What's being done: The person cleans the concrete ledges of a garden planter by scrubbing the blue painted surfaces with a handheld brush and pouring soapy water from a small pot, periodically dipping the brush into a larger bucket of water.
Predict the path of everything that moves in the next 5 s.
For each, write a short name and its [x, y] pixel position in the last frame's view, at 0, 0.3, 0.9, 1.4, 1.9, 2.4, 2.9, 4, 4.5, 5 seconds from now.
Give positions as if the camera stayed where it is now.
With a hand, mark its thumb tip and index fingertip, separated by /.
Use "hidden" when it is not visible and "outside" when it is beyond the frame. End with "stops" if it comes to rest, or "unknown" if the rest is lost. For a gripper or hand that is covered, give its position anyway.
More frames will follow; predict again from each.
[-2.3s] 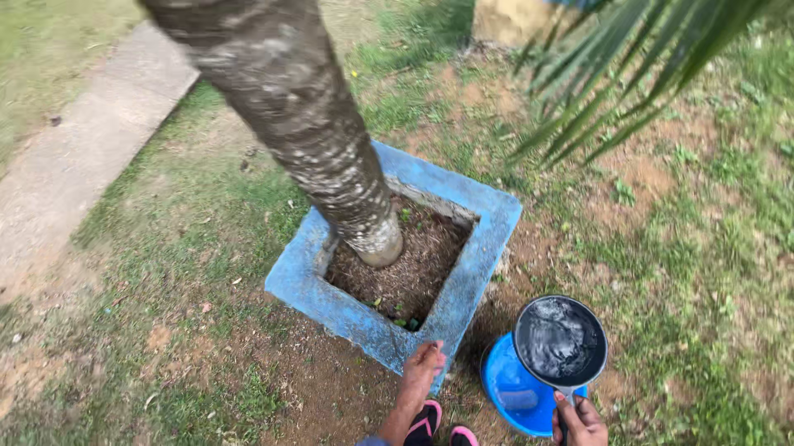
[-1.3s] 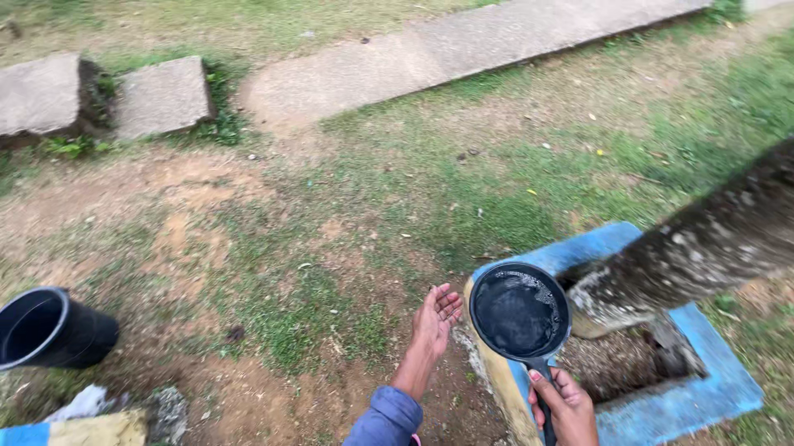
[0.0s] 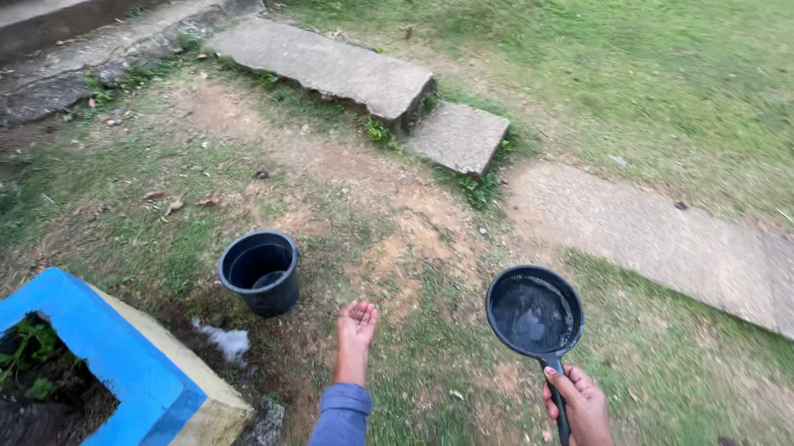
black plastic dipper with handle: [535, 312] [471, 238] [353, 197] [342, 202] [415, 188] [518, 232] outside outside hidden hidden
black bucket: [261, 271] [261, 271] [261, 271] [283, 248] [388, 232] [487, 283] [534, 351] outside outside hidden
left hand: [352, 301]/[357, 301] [349, 249]/[355, 250] [294, 242]/[297, 251] [290, 258]/[296, 264] [362, 246]/[359, 240] [473, 263]/[482, 245] [518, 315]/[538, 306] outside outside outside
right hand: [553, 371]/[550, 373] [494, 278]/[494, 284] [373, 217]/[373, 219] [360, 219]/[361, 222] [421, 215]/[428, 214] [521, 277]/[530, 267] outside outside outside unknown

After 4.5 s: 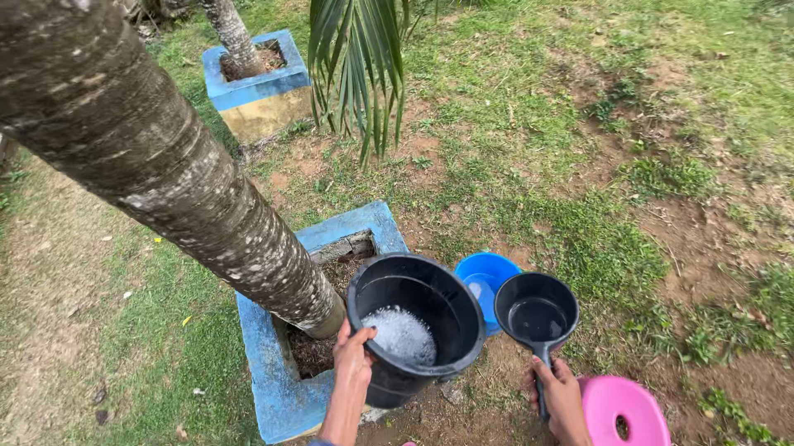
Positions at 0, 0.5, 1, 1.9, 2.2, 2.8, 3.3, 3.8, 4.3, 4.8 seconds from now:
black plastic dipper with handle: [536, 310] [565, 249] [535, 204] [511, 190] [493, 193] [503, 183] [475, 153] [448, 177] [468, 195] [496, 187]
black bucket: [413, 325] [440, 242] [417, 239] [401, 270] [407, 266] [413, 271] [411, 270] [408, 271] [423, 283] [441, 258]
left hand: [374, 331]/[357, 309] [410, 261]/[390, 246] [395, 271]/[375, 263] [360, 288]/[358, 299] [364, 282]/[363, 293] [388, 291]/[386, 305] [410, 303]/[391, 329] [421, 313]/[404, 341] [448, 322]/[431, 341] [450, 297]/[428, 300]
right hand: [537, 360]/[536, 367] [572, 288]/[571, 295] [551, 236]/[548, 240] [529, 219]/[528, 225] [516, 223]/[514, 230] [526, 212]/[523, 212] [513, 171]/[508, 172] [488, 191]/[488, 195] [496, 222]/[498, 226] [513, 217]/[512, 220]

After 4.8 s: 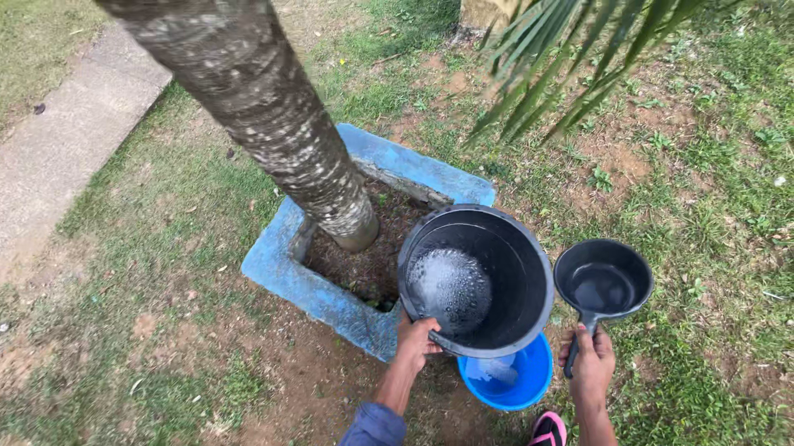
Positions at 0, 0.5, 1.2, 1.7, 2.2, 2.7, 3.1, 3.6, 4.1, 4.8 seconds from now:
black plastic dipper with handle: [603, 279] [599, 262] [534, 241] [510, 275] [519, 256] [521, 268] [525, 263] [540, 273] [536, 265] [548, 259]
black bucket: [474, 281] [522, 230] [512, 260] [528, 266] [517, 273] [517, 273] [523, 258] [559, 285] [547, 286] [543, 289]
blue bucket: [506, 370] [506, 370] [506, 370] [506, 370] [502, 359] [506, 365] [496, 342] stops
left hand: [437, 322]/[423, 301] [492, 272]/[483, 261] [488, 278]/[481, 266] [497, 282]/[486, 270] [461, 346]/[456, 341] [470, 345]/[447, 348] [512, 270]/[483, 262] [529, 291]/[518, 268] [515, 285]/[500, 260] [488, 373]/[486, 354]
right hand: [582, 325]/[578, 325] [572, 294]/[580, 291] [555, 271]/[558, 262] [517, 290]/[519, 289] [540, 277]/[538, 279] [540, 273]/[539, 280] [538, 280]/[538, 277] [533, 296]/[537, 297] [556, 277]/[557, 283] [568, 278]/[565, 282]

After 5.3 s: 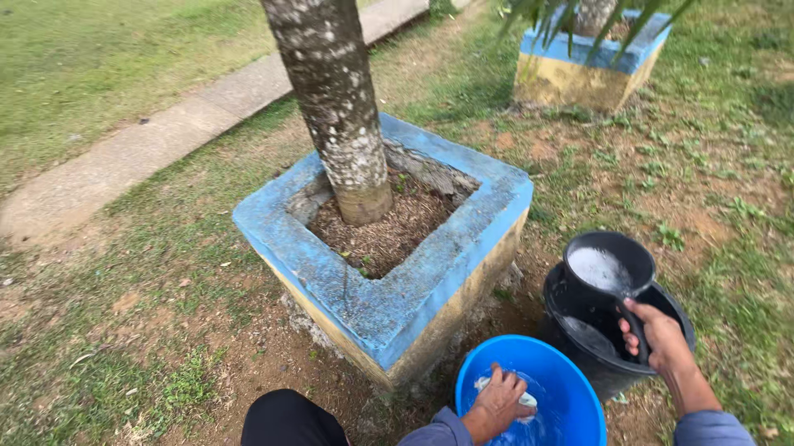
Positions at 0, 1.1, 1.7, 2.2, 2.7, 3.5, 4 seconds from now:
black plastic dipper with handle: [608, 269] [472, 229] [472, 221] [447, 200] [384, 238] [392, 245] [417, 241]
white scrub brush: [514, 399] [404, 253] [423, 232] [383, 277] [349, 284] [357, 292] [346, 279]
left hand: [517, 403]/[532, 404] [414, 263]/[411, 248] [435, 241]/[430, 242] [389, 287]/[387, 267] [351, 299]/[354, 276] [357, 310]/[363, 284] [354, 294]/[354, 271]
right hand: [627, 295]/[621, 304] [501, 265]/[501, 273] [502, 259]/[507, 272] [479, 237]/[477, 240] [408, 277]/[417, 269] [416, 280]/[415, 286] [482, 272]/[467, 285]

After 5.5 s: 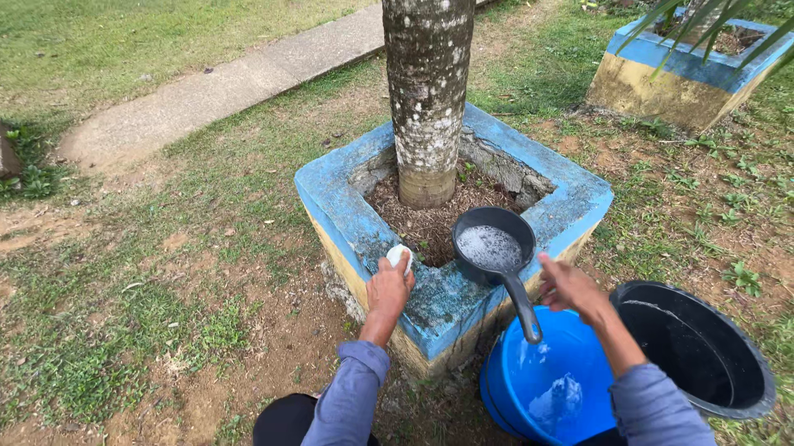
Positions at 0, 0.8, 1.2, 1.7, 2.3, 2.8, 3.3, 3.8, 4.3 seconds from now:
black plastic dipper with handle: [493, 245] [456, 231] [454, 235] [469, 232] [503, 231] [511, 235] [510, 232] [509, 229] [476, 240]
white scrub brush: [398, 260] [394, 272] [415, 305] [407, 276] [405, 272] [394, 263] [412, 268] [416, 271] [410, 297]
left hand: [413, 277]/[412, 256] [399, 288]/[402, 269] [417, 322]/[425, 296] [410, 293]/[414, 272] [414, 285]/[415, 266] [413, 281]/[411, 260] [423, 285]/[424, 262] [426, 286]/[404, 254] [418, 317]/[403, 284]
right hand: [545, 261]/[541, 280] [479, 283]/[485, 292] [468, 287]/[476, 292] [489, 274]/[489, 284] [515, 265]/[514, 272] [521, 267]/[522, 274] [523, 265]/[521, 272] [522, 262]/[518, 270] [498, 284]/[502, 292]

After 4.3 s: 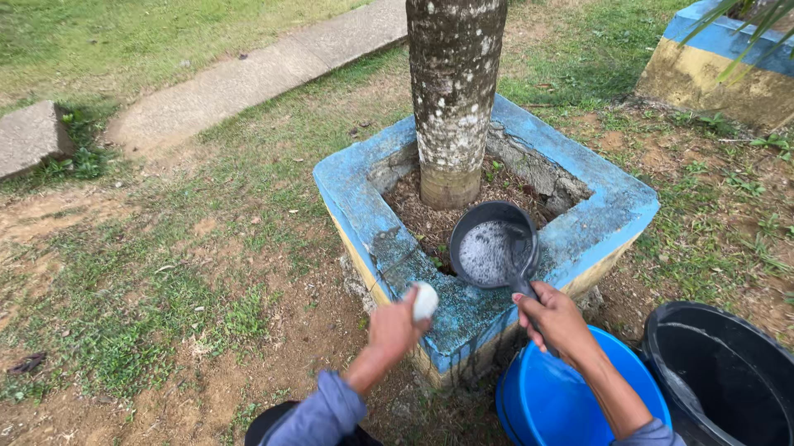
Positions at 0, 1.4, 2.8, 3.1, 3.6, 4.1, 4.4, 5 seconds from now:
black plastic dipper with handle: [494, 245] [516, 232] [550, 229] [554, 235] [551, 234] [552, 237] [557, 243] [557, 243]
white scrub brush: [422, 301] [459, 304] [430, 265] [414, 270] [419, 264] [489, 311] [509, 331] [618, 268]
left hand: [430, 322]/[416, 287] [461, 322]/[454, 285] [434, 282]/[417, 252] [423, 285]/[405, 255] [428, 277]/[409, 249] [490, 333]/[489, 292] [516, 330]/[520, 317] [545, 295]/[537, 302]
right hand: [515, 296]/[519, 304] [532, 275]/[535, 287] [562, 271]/[567, 284] [559, 274]/[574, 286] [556, 273]/[577, 294] [551, 275]/[599, 253] [514, 366]/[506, 286] [614, 261]/[614, 256]

